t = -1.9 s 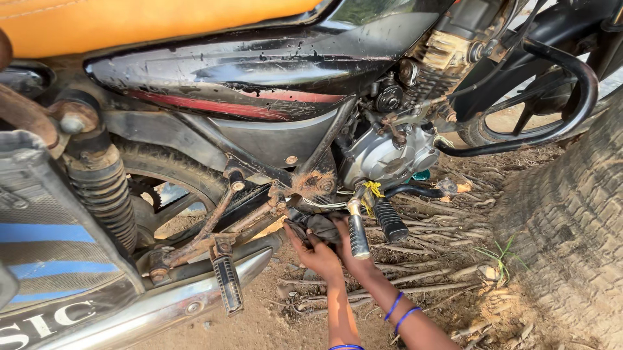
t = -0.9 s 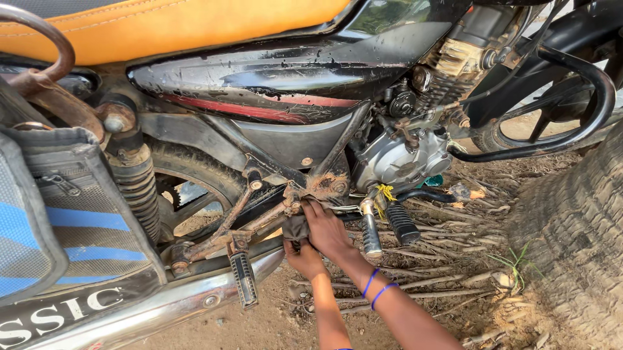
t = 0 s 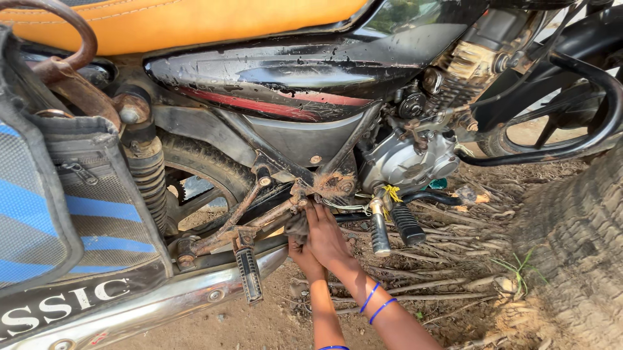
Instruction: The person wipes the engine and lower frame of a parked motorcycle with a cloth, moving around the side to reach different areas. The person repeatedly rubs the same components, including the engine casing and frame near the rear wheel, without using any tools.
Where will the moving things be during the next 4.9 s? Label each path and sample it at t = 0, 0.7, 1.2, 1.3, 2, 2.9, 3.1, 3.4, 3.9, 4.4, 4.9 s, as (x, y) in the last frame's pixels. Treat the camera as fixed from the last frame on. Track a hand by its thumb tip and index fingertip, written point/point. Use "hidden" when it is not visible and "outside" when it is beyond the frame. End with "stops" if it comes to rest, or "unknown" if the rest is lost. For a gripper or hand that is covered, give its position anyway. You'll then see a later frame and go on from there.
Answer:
dirty gray-brown cloth: (297, 228) (301, 223) (291, 198) (270, 201) (223, 209) (252, 176) (252, 181) (218, 212) (235, 199) (274, 173) (261, 177)
left hand: (311, 229)/(300, 222) (315, 227)/(302, 215) (294, 217)/(280, 217) (283, 222)/(266, 218) (249, 232)/(252, 216) (238, 230)/(256, 209) (238, 232)/(253, 208) (242, 227)/(245, 215) (239, 215)/(251, 201) (245, 216)/(250, 212) (281, 205)/(278, 196)
right hand: (313, 232)/(309, 207) (321, 215)/(308, 179) (303, 216)/(299, 205) (287, 217)/(278, 203) (228, 213)/(215, 208) (258, 207)/(255, 187) (248, 204)/(252, 194) (239, 212)/(220, 203) (246, 194)/(250, 189) (256, 210)/(257, 202) (281, 177)/(272, 166)

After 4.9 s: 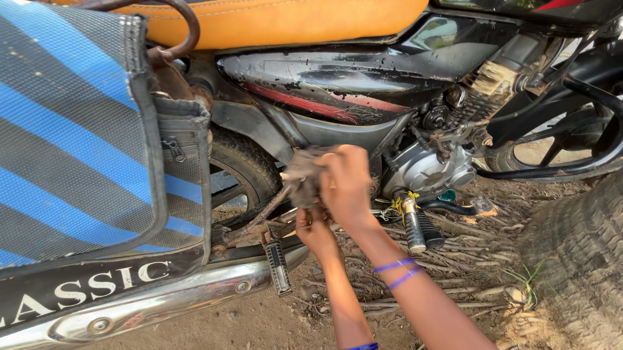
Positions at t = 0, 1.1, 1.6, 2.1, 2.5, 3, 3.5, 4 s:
dirty gray-brown cloth: (305, 175) (306, 175) (319, 177) (248, 123) (252, 121) (278, 159) (273, 142) (237, 134)
left hand: (315, 204)/(312, 196) (300, 179)/(303, 166) (303, 193)/(300, 187) (225, 133)/(233, 126) (237, 125)/(241, 120) (270, 163)/(279, 170) (265, 129)/(262, 129) (267, 144)/(272, 139)
right hand: (328, 175)/(324, 164) (322, 200)/(315, 180) (333, 200)/(333, 182) (270, 139)/(253, 118) (271, 144)/(257, 125) (289, 188)/(280, 157) (287, 180)/(285, 169) (240, 140)/(240, 111)

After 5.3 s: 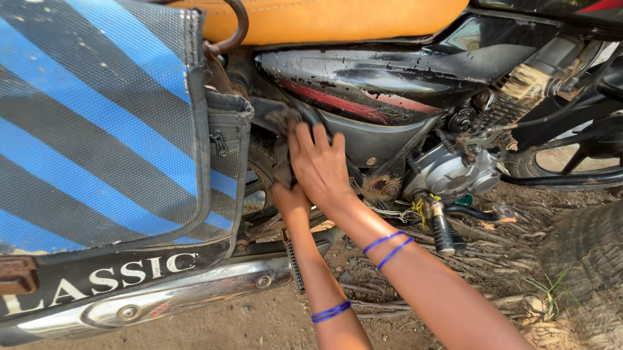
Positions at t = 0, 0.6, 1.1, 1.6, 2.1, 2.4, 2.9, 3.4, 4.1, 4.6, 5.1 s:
dirty gray-brown cloth: (282, 146) (305, 155) (316, 155) (339, 166) (399, 158) (358, 197) (366, 203) (366, 213) stops
left hand: (302, 173)/(294, 168) (310, 167)/(295, 148) (319, 160)/(302, 148) (347, 172)/(340, 162) (389, 176)/(390, 163) (359, 198)/(354, 189) (363, 206)/(360, 197) (363, 220)/(356, 214) (370, 217)/(359, 204) (370, 215)/(364, 211) (372, 216)/(362, 211)
right hand: (302, 155)/(298, 126) (332, 158)/(324, 121) (337, 160)/(337, 123) (359, 170)/(363, 137) (407, 158)/(420, 137) (369, 201)/(376, 185) (374, 216)/(374, 203) (385, 227)/(380, 203) (383, 218)/(388, 183) (388, 213)/(392, 195) (389, 210)/(387, 189)

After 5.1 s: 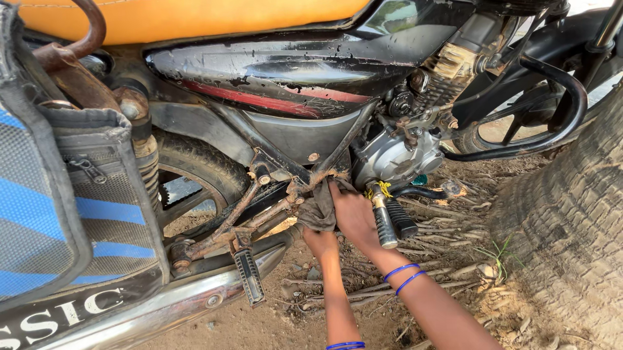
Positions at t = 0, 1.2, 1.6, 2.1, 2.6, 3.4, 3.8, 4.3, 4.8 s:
dirty gray-brown cloth: (320, 207) (324, 210) (337, 217) (344, 225) (306, 218) (296, 213) (308, 220) (296, 217) (331, 229)
left hand: (327, 213)/(318, 209) (329, 219)/(320, 209) (332, 222)/(326, 216) (350, 231)/(349, 223) (315, 224)/(302, 219) (300, 217)/(299, 208) (304, 218)/(303, 213) (301, 220)/(301, 215) (337, 236)/(336, 228)
right hand: (342, 205)/(337, 183) (345, 231)/(341, 217) (345, 221)/(353, 202) (350, 225)/(350, 222) (324, 225)/(320, 207) (314, 216)/(308, 198) (325, 229)/(321, 213) (316, 219)/(304, 201) (350, 233)/(342, 209)

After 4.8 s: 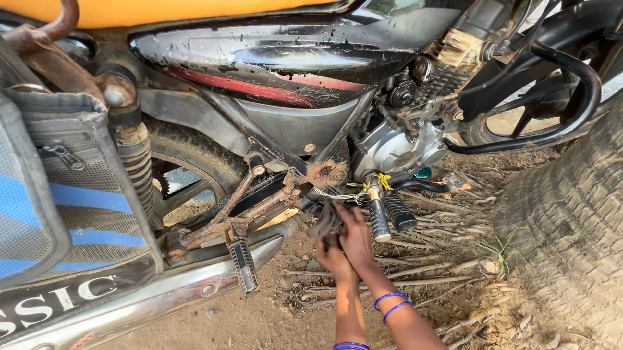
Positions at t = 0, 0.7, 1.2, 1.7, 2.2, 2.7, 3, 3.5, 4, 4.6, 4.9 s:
dirty gray-brown cloth: (326, 223) (338, 203) (339, 205) (333, 210) (341, 213) (335, 212) (344, 209) (346, 220) (339, 215) (340, 220) (341, 210)
left hand: (333, 230)/(332, 222) (339, 219)/(338, 217) (343, 222)/(341, 220) (338, 216)/(335, 215) (341, 221)/(341, 217) (341, 220)/(329, 205) (340, 215)/(331, 204) (342, 211)/(338, 201) (332, 213)/(329, 205) (334, 215)/(329, 208) (336, 223)/(329, 210)
right hand: (346, 227)/(338, 203) (346, 209)/(353, 193) (348, 214)/(355, 198) (347, 208)/(348, 194) (349, 205)/(351, 191) (348, 206)/(352, 206) (349, 209)/(348, 194) (348, 210)/(347, 197) (349, 212)/(353, 206) (353, 209)/(356, 209) (354, 215)/(358, 206)

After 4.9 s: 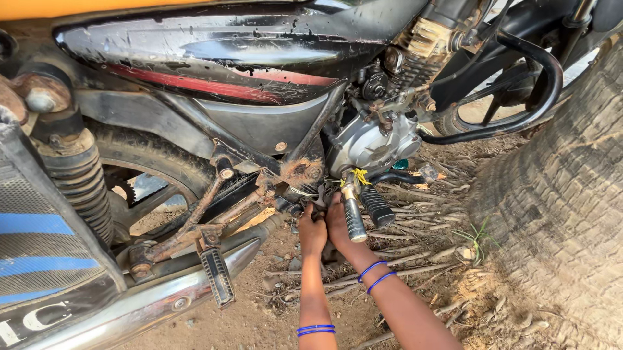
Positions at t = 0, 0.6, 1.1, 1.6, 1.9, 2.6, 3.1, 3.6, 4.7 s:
dirty gray-brown cloth: (322, 204) (322, 203) (328, 222) (336, 230) (330, 224) (320, 205) (326, 211) (326, 206) (368, 226)
left hand: (318, 218)/(311, 206) (319, 213)/(311, 202) (316, 209)/(312, 202) (320, 217)/(315, 206) (318, 209)/(312, 201) (320, 214)/(311, 198) (326, 222)/(323, 210) (342, 233)/(334, 225) (365, 221)/(359, 214)
right hand: (336, 208)/(340, 199) (334, 205)/(338, 202) (330, 207)/(329, 196) (328, 201)/(330, 197) (328, 206)/(328, 188) (330, 210)/(332, 190) (328, 205)/(325, 189) (334, 213)/(338, 206) (374, 218)/(383, 197)

